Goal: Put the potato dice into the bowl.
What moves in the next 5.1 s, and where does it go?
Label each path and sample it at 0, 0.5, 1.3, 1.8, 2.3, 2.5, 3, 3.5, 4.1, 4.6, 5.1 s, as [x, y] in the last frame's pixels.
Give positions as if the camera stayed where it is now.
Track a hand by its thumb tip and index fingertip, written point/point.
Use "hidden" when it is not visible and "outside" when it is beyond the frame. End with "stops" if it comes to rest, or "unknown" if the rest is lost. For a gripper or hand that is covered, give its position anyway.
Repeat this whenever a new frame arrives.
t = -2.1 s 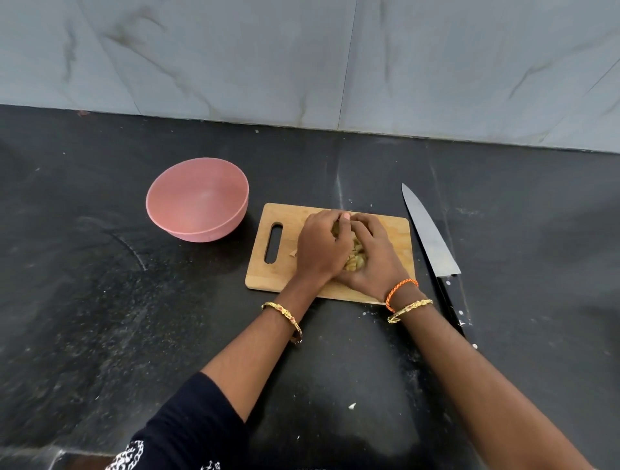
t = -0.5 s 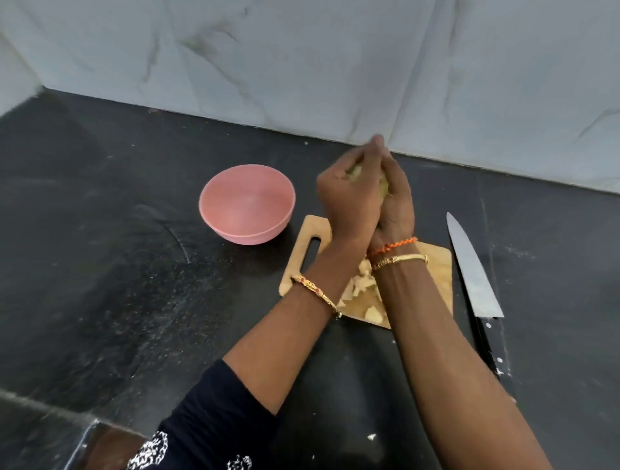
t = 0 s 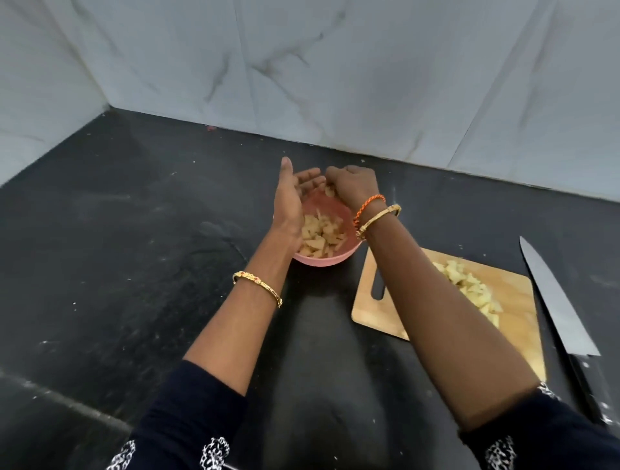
handful of diced potato: hidden hidden [453, 301] [463, 302] [449, 300] [442, 296] [437, 290] [459, 285] [484, 268] [446, 209] [323, 237]
left hand: [288, 159]/[323, 176] [294, 152]/[332, 162] [435, 255]/[437, 261] [456, 284]/[430, 254] [458, 243]/[462, 246] [460, 240]/[466, 247] [445, 249]/[461, 260] [465, 264]/[469, 273] [453, 243]/[475, 246] [430, 191]/[453, 191] [297, 164]/[323, 186]
right hand: [320, 168]/[321, 177] [323, 196]/[326, 189] [450, 348]/[453, 338] [438, 322]/[501, 281] [426, 322]/[456, 260] [412, 315]/[449, 254] [417, 299]/[436, 262] [446, 278]/[452, 276] [494, 253]/[500, 251] unknown

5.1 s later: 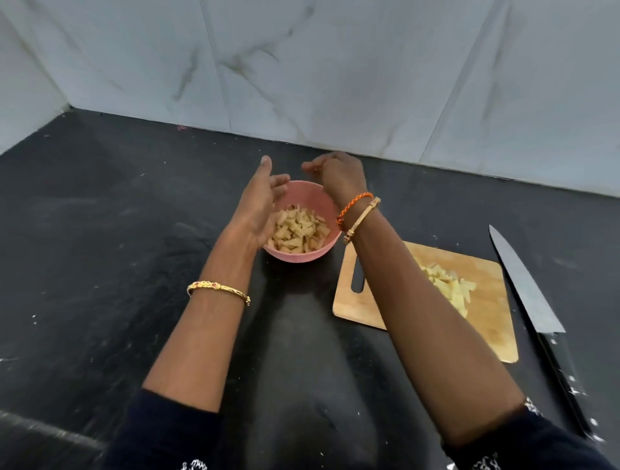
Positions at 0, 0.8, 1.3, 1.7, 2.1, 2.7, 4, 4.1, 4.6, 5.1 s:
pink plastic bowl: [300, 223] [300, 223] [309, 232] stops
handful of diced potato: [448, 287] [448, 287] [448, 287] [448, 287] [432, 284] [411, 280] [429, 234] [407, 215] [310, 239] [310, 239]
left hand: [272, 158]/[299, 181] [249, 188]/[251, 175] [273, 224]/[258, 204] [436, 240]/[439, 237] [454, 242]/[451, 249] [398, 244]/[408, 246] [402, 216]/[428, 215] [372, 192]/[399, 192] [282, 162]/[305, 190] [399, 230]/[414, 232]
right hand: [311, 169]/[310, 166] [335, 202]/[333, 195] [383, 215]/[376, 210] [421, 318]/[480, 278] [406, 291]/[422, 252] [399, 277]/[405, 272] [429, 208]/[433, 220] [413, 188]/[413, 198] [336, 172]/[319, 166] [449, 263]/[451, 257]

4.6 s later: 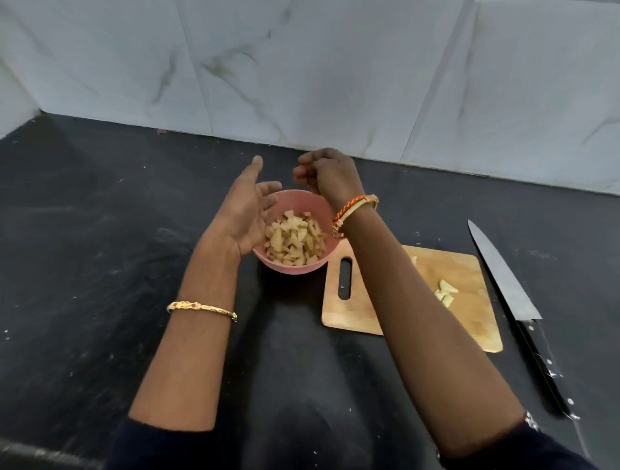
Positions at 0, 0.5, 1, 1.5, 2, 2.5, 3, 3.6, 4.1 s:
small handful of diced potato: hidden [415, 292] hidden hidden hidden hidden [397, 229] [295, 239] [295, 239]
left hand: [265, 162]/[289, 190] [383, 227]/[396, 228] [386, 247]/[386, 240] [378, 249]/[386, 249] [408, 261]/[406, 255] [411, 264]/[405, 263] [384, 216]/[400, 225] [274, 186]/[292, 205] [306, 205]/[292, 199]
right hand: [319, 172]/[302, 166] [431, 257]/[432, 251] [378, 285]/[382, 265] [420, 265]/[429, 268] [423, 264]/[431, 269] [425, 262]/[430, 276] [399, 217]/[407, 224] [308, 189]/[300, 186] [348, 177]/[322, 188]

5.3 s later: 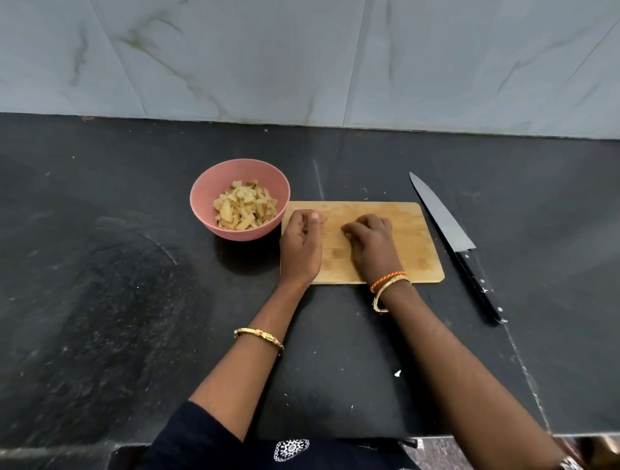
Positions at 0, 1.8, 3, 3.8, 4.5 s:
left hand: [314, 213]/[324, 218] [204, 144]/[220, 142] [206, 214]/[193, 182] [208, 220]/[193, 190] [209, 220]/[193, 192]
right hand: [354, 234]/[347, 230] [250, 124]/[245, 143] [304, 200]/[295, 204] [298, 247]/[303, 238] [299, 235]/[297, 223]

